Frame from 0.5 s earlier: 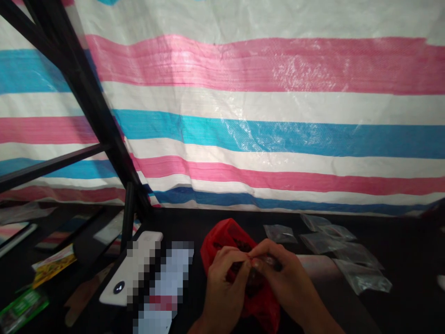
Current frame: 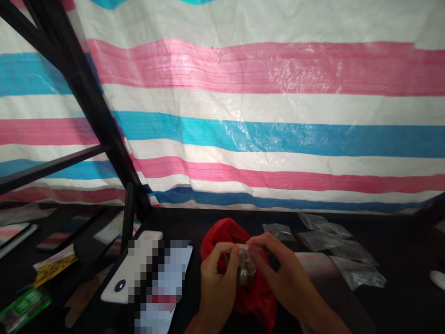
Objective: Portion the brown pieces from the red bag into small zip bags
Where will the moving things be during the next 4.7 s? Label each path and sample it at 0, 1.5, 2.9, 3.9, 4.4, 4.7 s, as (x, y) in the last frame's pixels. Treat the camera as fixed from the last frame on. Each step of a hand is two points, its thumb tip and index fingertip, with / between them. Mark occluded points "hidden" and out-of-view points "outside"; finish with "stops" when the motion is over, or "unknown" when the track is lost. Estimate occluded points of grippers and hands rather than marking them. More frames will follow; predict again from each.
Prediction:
small clear zip bag: (245, 263) (268, 239) (218, 251) (219, 270) (211, 266) (213, 260)
small clear scoop cup: hidden (248, 258) hidden (242, 259) (240, 254) (242, 248)
left hand: (237, 246)/(241, 253) (244, 258)/(239, 239) (225, 248)/(224, 236) (234, 260)/(231, 263) (221, 258)/(219, 251) (221, 253)/(215, 242)
right hand: (250, 249)/(245, 250) (271, 247)/(270, 240) (264, 273)/(240, 262) (254, 267)/(246, 257) (246, 265)/(238, 257) (249, 255)/(241, 247)

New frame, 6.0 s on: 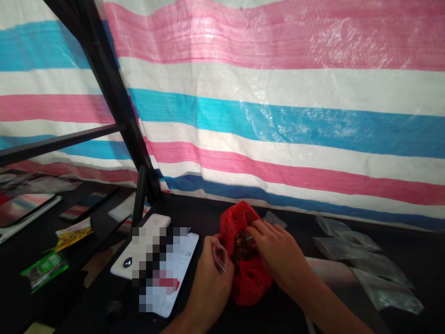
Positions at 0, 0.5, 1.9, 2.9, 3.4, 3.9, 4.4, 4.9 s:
small clear zip bag: (220, 258) (211, 251) (217, 256) (208, 256) (216, 252) (215, 251) (225, 261) (219, 256)
small clear scoop cup: (250, 239) hidden hidden hidden hidden hidden (233, 253) (254, 246)
left hand: (231, 256)/(225, 248) (228, 246)/(223, 244) (227, 247)/(225, 244) (231, 249)/(221, 249) (234, 245)/(225, 244) (231, 243)/(224, 240) (240, 257)/(236, 249) (230, 248)/(224, 244)
right hand: (256, 242)/(245, 237) (247, 256)/(242, 252) (259, 253)/(248, 252) (273, 248)/(264, 249) (269, 250)/(258, 246) (255, 252)/(245, 246) (244, 257)/(230, 248) (257, 247)/(245, 246)

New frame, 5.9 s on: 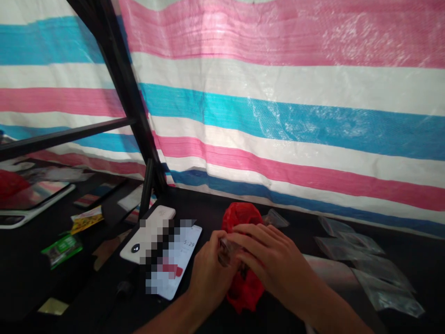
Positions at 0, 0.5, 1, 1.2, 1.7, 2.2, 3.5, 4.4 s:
small clear zip bag: (225, 253) (223, 249) (223, 250) (220, 246) (220, 248) (225, 251) (228, 244) (345, 292)
small clear scoop cup: (231, 247) (252, 243) (250, 243) hidden hidden hidden hidden (258, 248)
left hand: (235, 251)/(230, 240) (234, 244)/(228, 243) (240, 251)/(230, 245) (237, 246)/(230, 240) (228, 245)/(220, 230) (234, 250)/(219, 225) (231, 259)/(228, 220) outside/(286, 302)
right hand: (242, 248)/(228, 241) (255, 246)/(244, 232) (251, 276)/(248, 286) (257, 246)/(253, 254) (243, 272)/(231, 255) (243, 252)/(238, 258) (236, 266)/(226, 231) (387, 284)/(379, 260)

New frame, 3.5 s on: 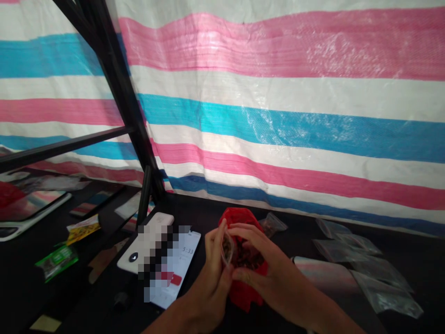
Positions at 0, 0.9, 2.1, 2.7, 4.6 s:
small clear zip bag: (227, 249) (343, 294) (342, 286) (265, 261) (346, 299)
red plastic bag of brown pieces: (245, 255) (245, 255) (245, 255) (244, 265) (247, 268)
left hand: (230, 264)/(226, 224) outside/(285, 305) (239, 296)/(257, 284) (225, 264)/(230, 262) (227, 262)/(236, 267)
right hand: (235, 270)/(225, 236) (382, 284)/(374, 260) (331, 290)/(328, 268) (262, 265)/(249, 253) (408, 320)/(396, 305)

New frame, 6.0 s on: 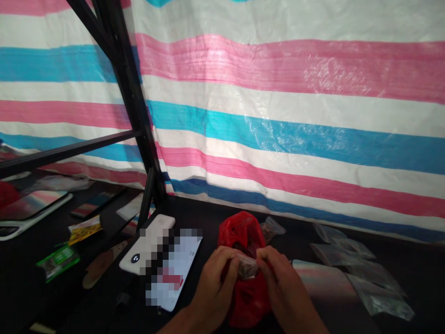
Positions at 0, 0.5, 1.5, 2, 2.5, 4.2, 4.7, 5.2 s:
small clear zip bag: (247, 265) (245, 268) (290, 236) (287, 239) stops
small clear zip bag: (329, 233) (329, 233) hidden hidden (329, 240) (223, 243) (214, 239) (208, 235)
left hand: (237, 259)/(246, 263) (239, 261)/(244, 266) (229, 253)/(232, 229) (222, 253)/(225, 232) (225, 263)/(232, 249) (231, 253)/(229, 233) (227, 246)/(229, 230) (225, 244)/(226, 234)
right hand: (257, 258)/(254, 270) (252, 263)/(250, 269) (295, 222)/(294, 226) (324, 250)/(308, 236) (326, 234)/(323, 227) (266, 259)/(247, 250) (255, 255)/(237, 248) (253, 259)/(238, 253)

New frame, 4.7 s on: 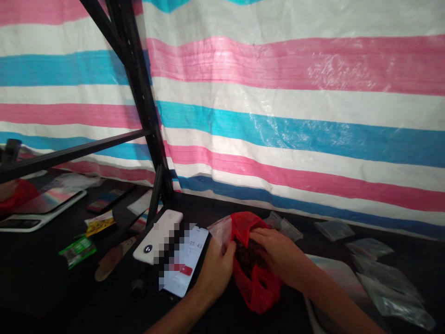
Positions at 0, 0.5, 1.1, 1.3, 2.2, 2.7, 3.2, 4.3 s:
small clear zip bag: (220, 232) (215, 228) (229, 238) (235, 242) (236, 250) (234, 252) (228, 251) (243, 288)
small clear scoop cup: hidden (255, 246) (253, 235) (252, 232) (243, 245) (242, 244) (257, 256) hidden
red plastic bag of brown pieces: (254, 259) (250, 260) (252, 262) (252, 262) (252, 262) (252, 262) (252, 262) (262, 244)
left hand: (233, 238)/(235, 224) (231, 236)/(232, 227) (229, 238)/(233, 233) (237, 246)/(239, 232) (240, 251)/(240, 239) (239, 252)/(240, 242) (232, 240)/(230, 249) (243, 265)/(246, 281)
right hand: (260, 247)/(243, 242) (258, 251)/(244, 246) (255, 243)/(248, 232) (256, 238)/(246, 226) (248, 249)/(231, 236) (249, 256)/(228, 252) (275, 261)/(244, 244) (270, 242)/(256, 232)

